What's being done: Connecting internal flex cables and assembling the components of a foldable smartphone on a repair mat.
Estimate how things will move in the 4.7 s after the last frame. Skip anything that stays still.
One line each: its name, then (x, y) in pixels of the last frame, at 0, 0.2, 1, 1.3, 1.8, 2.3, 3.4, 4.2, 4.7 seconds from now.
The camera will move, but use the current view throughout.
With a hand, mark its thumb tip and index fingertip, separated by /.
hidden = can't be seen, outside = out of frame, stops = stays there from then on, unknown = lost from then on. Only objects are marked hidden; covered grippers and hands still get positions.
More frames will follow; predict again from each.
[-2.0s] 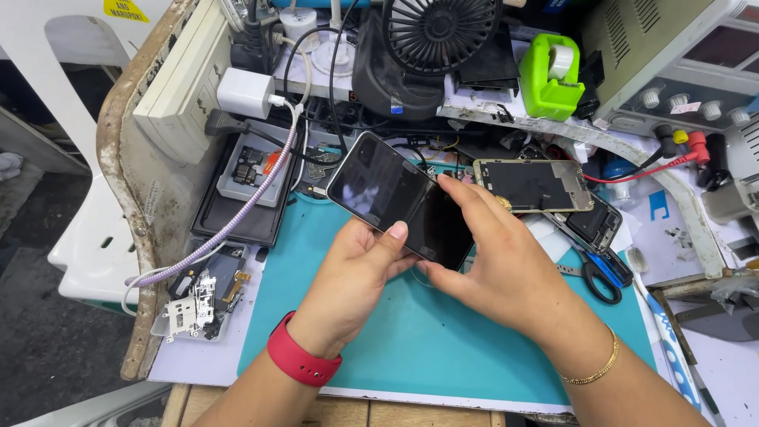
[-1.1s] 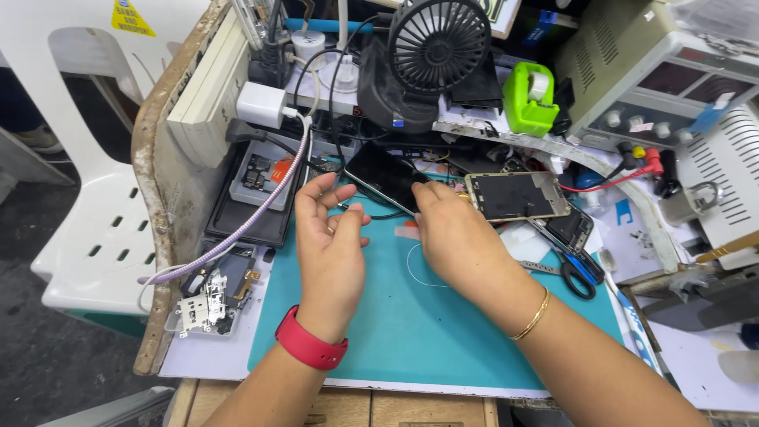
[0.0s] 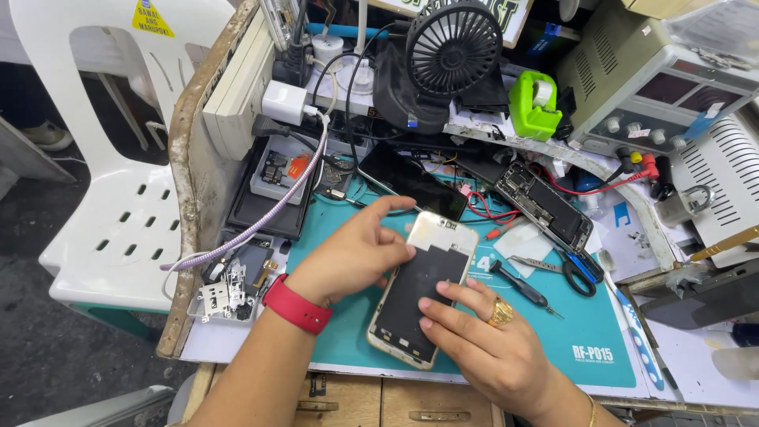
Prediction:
detached phone screen panel: (423, 288) (428, 293) (379, 256) (383, 255) (388, 254) (353, 262) stops
opened phone body with exposed battery: (544, 206) (544, 206) (541, 204) (488, 287) (452, 314) (466, 316) (461, 318) (453, 316) (453, 316)
metal tweezers: (536, 264) (536, 264) (536, 264) (536, 264) (536, 264) (539, 259) (480, 268) (453, 272) (451, 274)
left hand: (412, 247)/(420, 210) (416, 256)/(434, 228) (350, 233)/(361, 234) (373, 229)/(367, 229) (379, 227)/(371, 230) (464, 359)/(480, 286) (442, 359)/(438, 284) (401, 254)/(404, 256) (395, 249)/(404, 246)
right hand: (444, 335)/(429, 323) (480, 328)/(459, 310) (533, 236)/(552, 184) (489, 335)/(487, 260) (550, 287)/(546, 262) (552, 272)/(537, 260) (496, 283)/(486, 283) (476, 282)/(467, 285) (477, 284)/(469, 286)

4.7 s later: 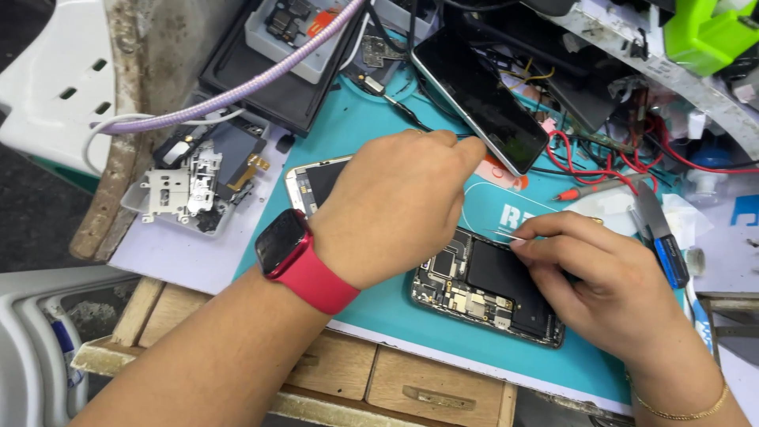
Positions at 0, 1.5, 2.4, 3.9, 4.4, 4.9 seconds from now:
detached phone screen panel: (320, 185) (383, 180) (377, 175) stops
opened phone body with exposed battery: (486, 288) (489, 282) (512, 286) stops
metal tweezers: (512, 237) hidden (518, 242) (527, 235) (530, 223) (532, 235)
left hand: (437, 183)/(450, 182) (443, 167)/(467, 157) (433, 145)/(467, 115) (510, 213)/(521, 200) (498, 212)/(519, 192) (486, 220)/(498, 200)
right hand: (533, 257)/(522, 256) (496, 340)/(491, 229) (541, 249)/(520, 243) (547, 248)/(534, 241) (562, 236)/(548, 241) (557, 251)/(549, 253)

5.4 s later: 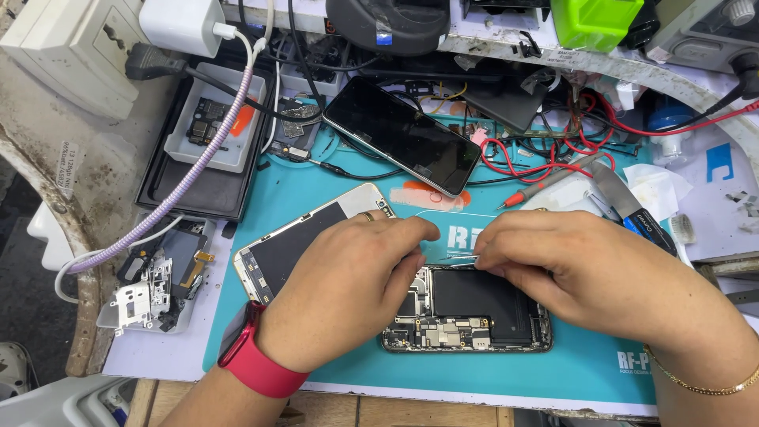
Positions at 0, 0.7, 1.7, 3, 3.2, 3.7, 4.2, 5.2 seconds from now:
left hand: (416, 259)/(430, 242) (415, 258)/(432, 239) (411, 257)/(430, 241) (444, 264)/(460, 240) (432, 249)/(449, 232) (390, 206)/(403, 195) (405, 222)/(418, 204) (416, 267)/(436, 263)
right hand: (495, 268)/(490, 273) (500, 268)/(491, 273) (496, 268)/(487, 267) (491, 254)/(485, 251) (504, 253)/(488, 249) (511, 259)/(490, 264) (516, 253)/(494, 264) (504, 266)/(501, 269)

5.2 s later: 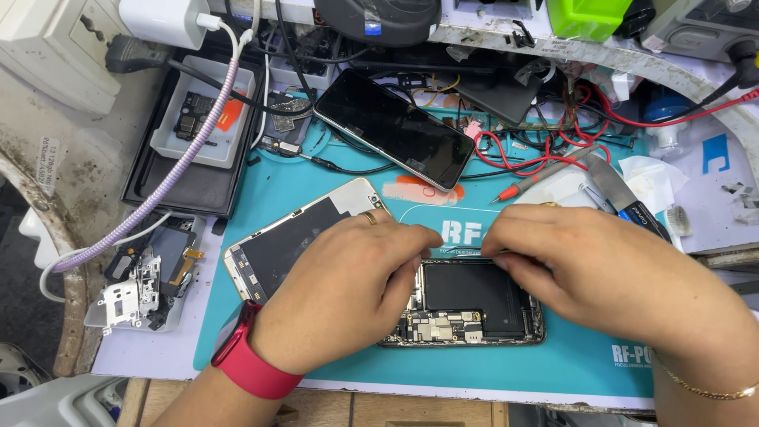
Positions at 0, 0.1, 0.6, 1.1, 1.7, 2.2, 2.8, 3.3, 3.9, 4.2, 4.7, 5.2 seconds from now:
metal tweezers: (471, 251) (473, 257) (487, 255) (472, 250) (547, 232) (590, 128) (560, 169) (551, 244) stops
small black screwdriver: hidden hidden hidden hidden (532, 237) (539, 177) (500, 184) stops
left hand: (409, 262)/(430, 258) (410, 256)/(425, 250) (410, 255)/(421, 244) (411, 254)/(423, 239) (409, 250)/(419, 244) stops
right hand: (499, 261)/(495, 264) (498, 260)/(501, 268) (507, 260)/(519, 266) (491, 263)/(497, 270) (536, 252)/(534, 223) (567, 140)/(563, 131) (545, 179)/(553, 158) (537, 256)/(537, 262) (532, 260)/(528, 268) (528, 258)/(525, 265) (529, 258)/(524, 265) (534, 253)/(526, 263)

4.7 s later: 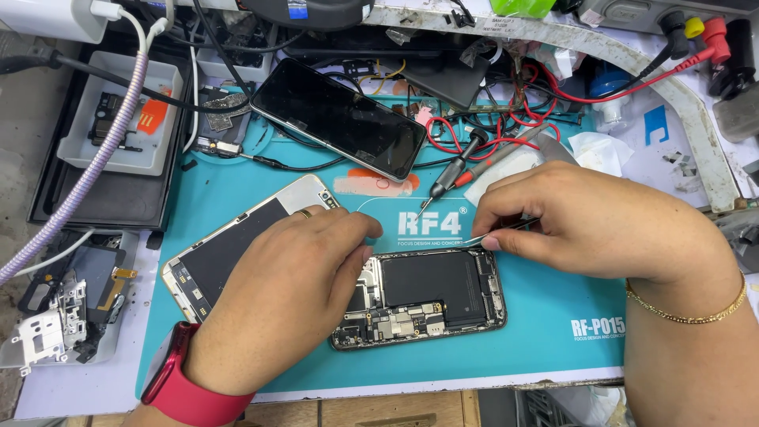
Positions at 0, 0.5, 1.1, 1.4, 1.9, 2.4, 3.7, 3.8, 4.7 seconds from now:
metal tweezers: (499, 231) (501, 228) (497, 229) (494, 230) (430, 258) (409, 241) (405, 242) (417, 248) (413, 248)
left hand: (361, 249)/(370, 245) (361, 249)/(371, 243) (362, 249)/(372, 244) (361, 249)/(372, 241) (395, 253)/(401, 240) (307, 188)/(333, 186) (316, 193)/(338, 191) (315, 195)/(337, 192) (349, 225)/(363, 201)
right hand: (486, 243)/(482, 250) (490, 238)/(483, 249) (486, 242)/(478, 248) (489, 238)/(495, 255) (425, 271)/(407, 260) (429, 252)/(422, 251) stops

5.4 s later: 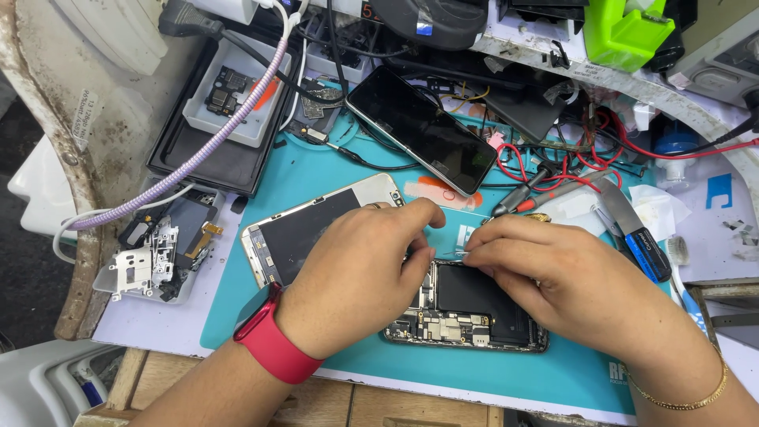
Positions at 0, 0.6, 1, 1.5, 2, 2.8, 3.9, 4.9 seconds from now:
metal tweezers: (463, 253) (463, 254) (468, 254) (461, 259) (465, 258) (467, 252) (459, 255) (481, 231)
right hand: (491, 267)/(469, 265) (492, 266)/(468, 266) (497, 267)/(478, 266) (488, 267)/(468, 267) (495, 269)/(472, 266) (488, 262)/(468, 245) (480, 266)/(465, 256) (496, 244)/(487, 234)

